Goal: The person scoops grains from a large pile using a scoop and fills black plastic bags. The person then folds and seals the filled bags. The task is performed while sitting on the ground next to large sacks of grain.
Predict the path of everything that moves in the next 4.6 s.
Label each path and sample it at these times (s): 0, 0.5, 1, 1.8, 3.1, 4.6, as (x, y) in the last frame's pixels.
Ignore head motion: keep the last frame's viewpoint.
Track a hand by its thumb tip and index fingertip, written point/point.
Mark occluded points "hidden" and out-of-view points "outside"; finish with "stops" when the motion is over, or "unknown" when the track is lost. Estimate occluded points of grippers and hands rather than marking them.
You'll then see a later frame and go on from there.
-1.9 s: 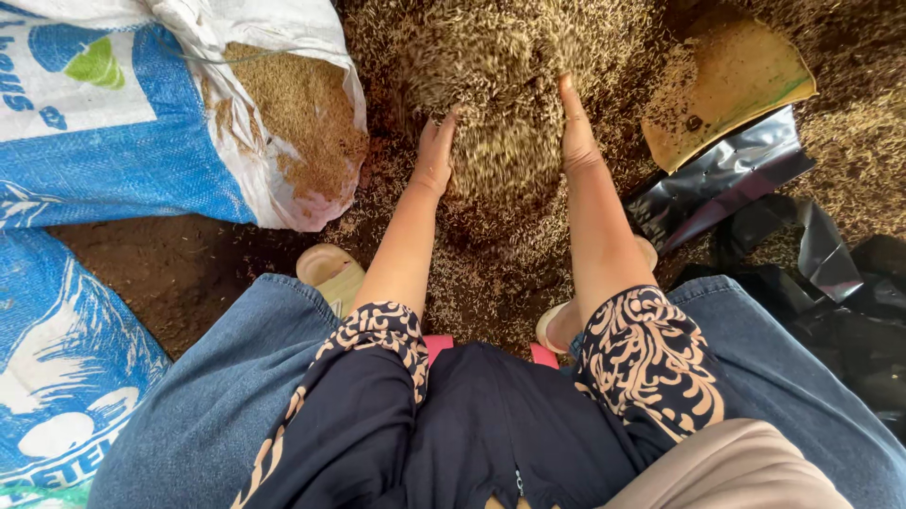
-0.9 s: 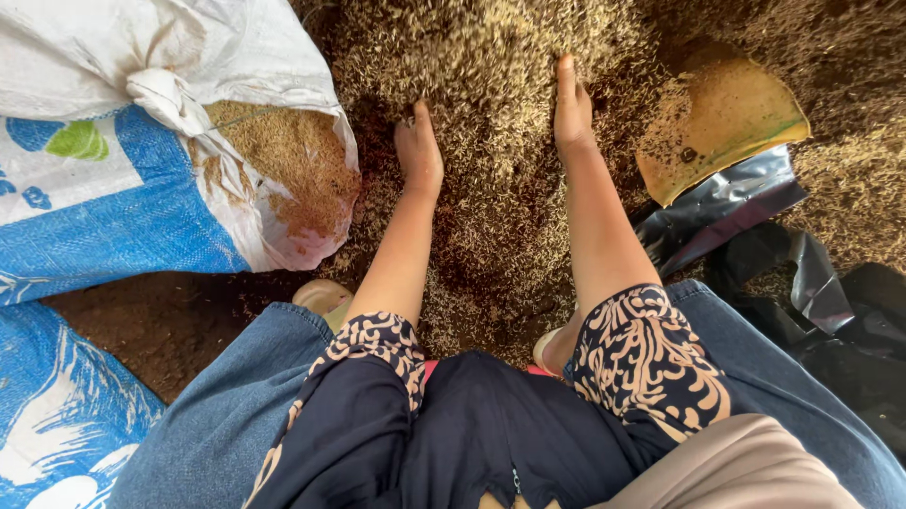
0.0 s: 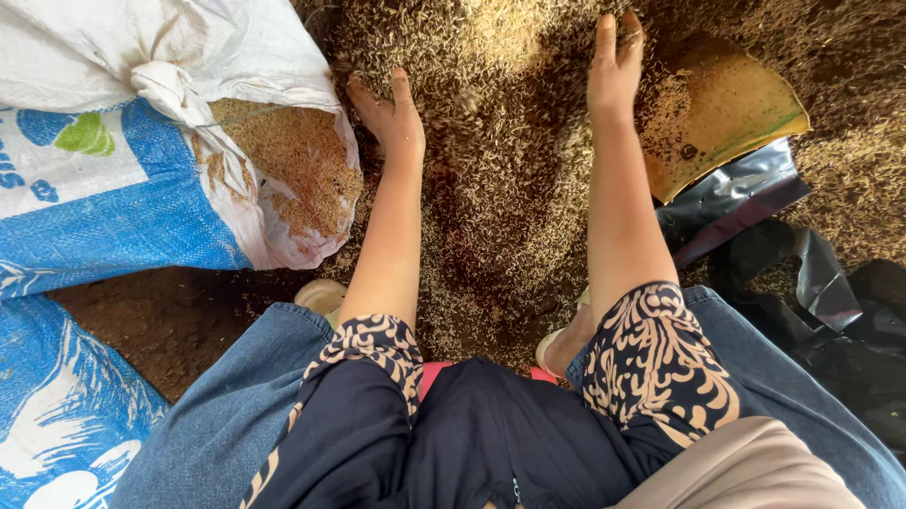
pile of grain husks mixed with soil: (498, 113) (495, 101) (504, 122) (498, 98) (512, 133) (512, 133)
left hand: (400, 63)/(349, 76) (422, 73)/(412, 84) (452, 77)/(458, 68) (452, 48)/(441, 54) (347, 160)/(329, 155) (319, 179)/(312, 169)
right hand: (608, 16)/(626, 6) (564, 44)/(571, 54) (566, 82)/(594, 47) (534, 24)/(546, 30) (442, 134)/(434, 129) (321, 157)/(325, 146)

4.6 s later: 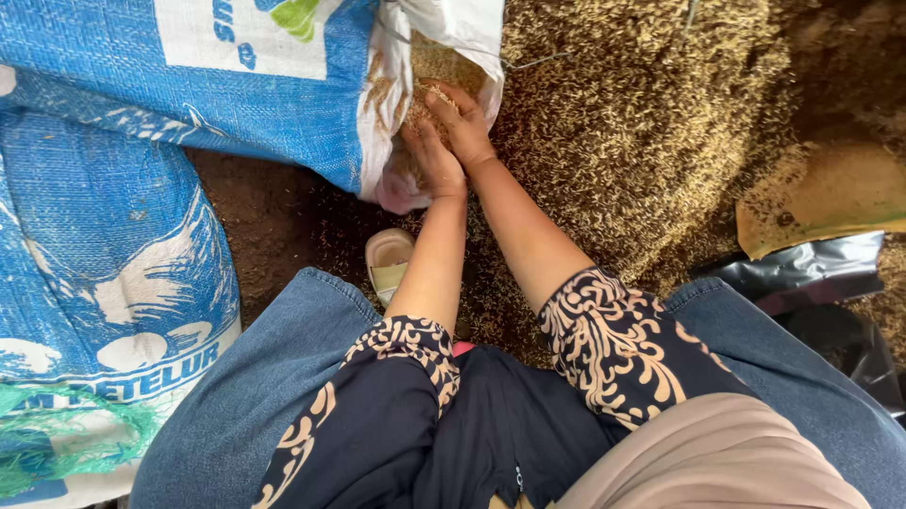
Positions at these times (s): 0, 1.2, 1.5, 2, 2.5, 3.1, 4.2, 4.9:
pile of grain husks mixed with soil: (623, 120) (602, 124) (622, 118) (609, 121) (620, 108) (644, 131) (646, 139) (646, 139)
open blue and white grain sack: (283, 78) (283, 78) (283, 78) (283, 78) (283, 78) (283, 78) (296, 35) (264, 25)
left hand: (420, 121)/(407, 108) (515, 82)/(486, 73) (572, 39)/(547, 28) (526, 73)/(478, 54) (549, 58)/(513, 54) (607, 72)/(619, 56) (499, 23)/outside (511, 68)/(479, 36)
right hand: (429, 98)/(430, 87) (737, 96)/(712, 99) (750, 72)/(737, 83) (741, 67)/(750, 61) (728, 57)/(714, 64) (744, 64)/(790, 44) (399, 146)/(391, 123) (741, 55)/(743, 39)

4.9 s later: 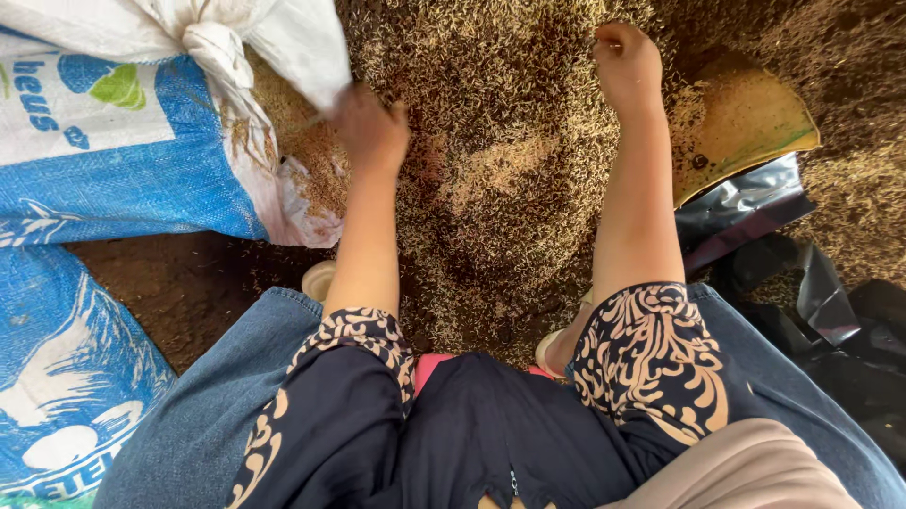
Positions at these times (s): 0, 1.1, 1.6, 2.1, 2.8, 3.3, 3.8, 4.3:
pile of grain husks mixed with soil: (507, 127) (527, 119) (518, 102) (522, 93) (520, 99) (531, 88) (522, 137) (498, 183)
open blue and white grain sack: (181, 120) (193, 136) stops
left hand: (404, 103)/(371, 83) (506, 100)/(495, 76) (459, 32)/(404, 10) (474, 50)/(459, 50) (458, 37)/(400, 16) (489, 31)/(472, 30) (503, 111)/(493, 84) (509, 222)/(493, 187)
right hand: (600, 43)/(600, 28) (567, 96)/(603, 40) outside (579, 14)/(582, 18) (577, 2)/outside (560, 5)/outside (551, 111)/(591, 70) (523, 185)/(526, 171)

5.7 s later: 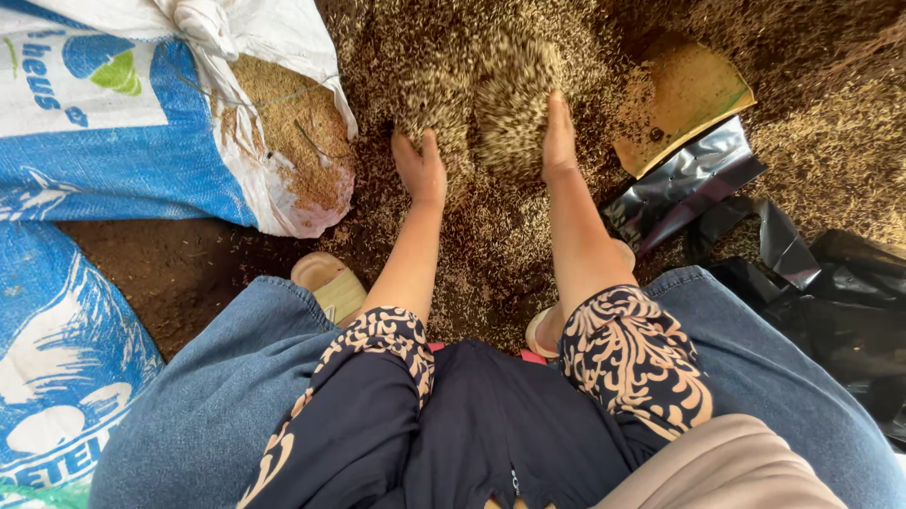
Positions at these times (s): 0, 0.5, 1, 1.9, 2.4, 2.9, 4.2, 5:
pile of grain husks mixed with soil: (484, 106) (494, 113) (482, 110) (489, 110) (500, 82) (492, 109) (491, 63) (491, 63)
left hand: (429, 129)/(398, 121) (425, 109)/(384, 104) (431, 89)/(419, 104) (468, 175)/(477, 122) (484, 125)/(477, 80) (475, 200)/(452, 163) (354, 141)/(313, 114) (343, 140)/(326, 141)
right hand: (558, 89)/(561, 91) (592, 64)/(595, 72) (534, 55)/(539, 64) (523, 151)/(500, 105) (510, 77)/(526, 45) (495, 188)/(514, 154) (321, 102)/(291, 72) (317, 83)/(313, 57)

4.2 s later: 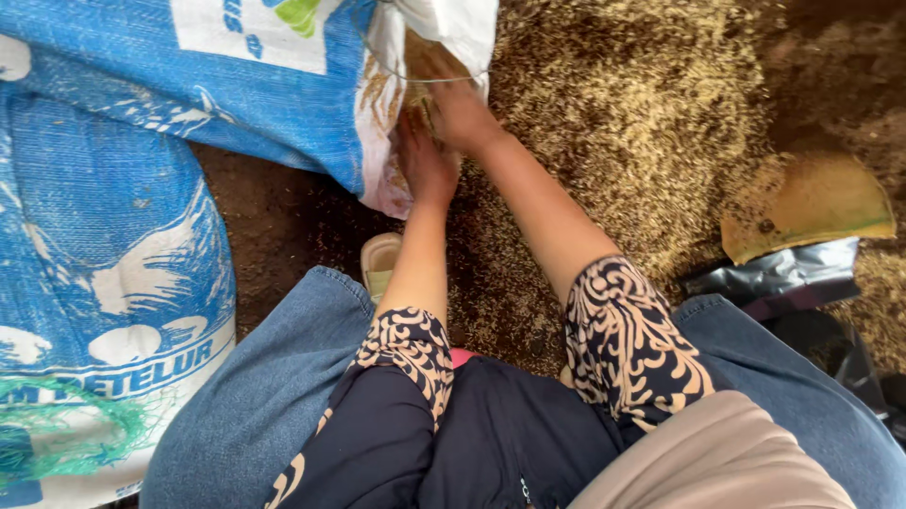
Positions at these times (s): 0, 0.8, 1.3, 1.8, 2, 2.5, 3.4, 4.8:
pile of grain husks mixed with soil: (616, 120) (616, 120) (616, 120) (591, 166) (578, 166) (590, 161) (583, 157) (568, 177)
left hand: (442, 145)/(414, 107) (431, 139)/(409, 133) (462, 149)/(440, 140) (505, 174)/(475, 159) (481, 177)/(443, 169) (491, 137)/(466, 142) (501, 155)/(455, 151) (473, 199)/(439, 199)
right hand: (435, 103)/(417, 66) (429, 80)/(431, 52) (458, 125)/(456, 119) (688, 151)/(686, 146) (673, 188)/(679, 189) (692, 173)/(676, 171) (658, 171)/(673, 174) (647, 231)/(638, 230)

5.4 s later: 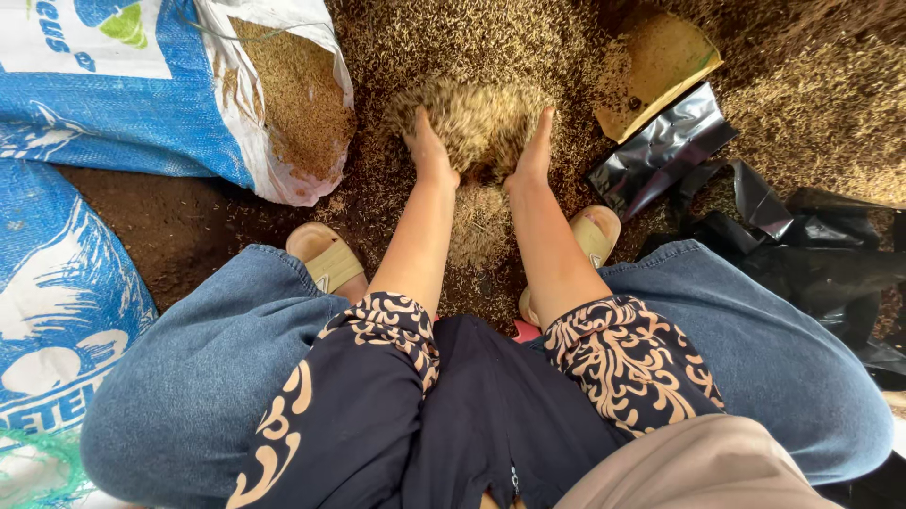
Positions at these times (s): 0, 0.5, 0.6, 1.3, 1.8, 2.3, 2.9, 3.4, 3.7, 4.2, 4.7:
pile of grain husks mixed with soil: (478, 113) (480, 105) (477, 114) (492, 101) (477, 144) (479, 90) (476, 54) (482, 71) (496, 37) (484, 23) (495, 40)
left hand: (419, 104)/(408, 127) (407, 157)/(377, 185) (425, 178)/(390, 199) (426, 82)/(419, 93) (455, 238)/(457, 251) (447, 82)/(433, 84) (393, 82)/(375, 94) (421, 53)/(414, 63) outside outside/(406, 27) (498, 141)/(471, 44)
right hand: (552, 106)/(544, 123) (555, 152)/(567, 162) (538, 179)/(559, 191) (570, 84)/(571, 89) (493, 238)/(510, 230) (516, 81)/(519, 79) (564, 37)/(563, 65) (529, 32)/(563, 27) outside outside (490, 107)/(486, 32)

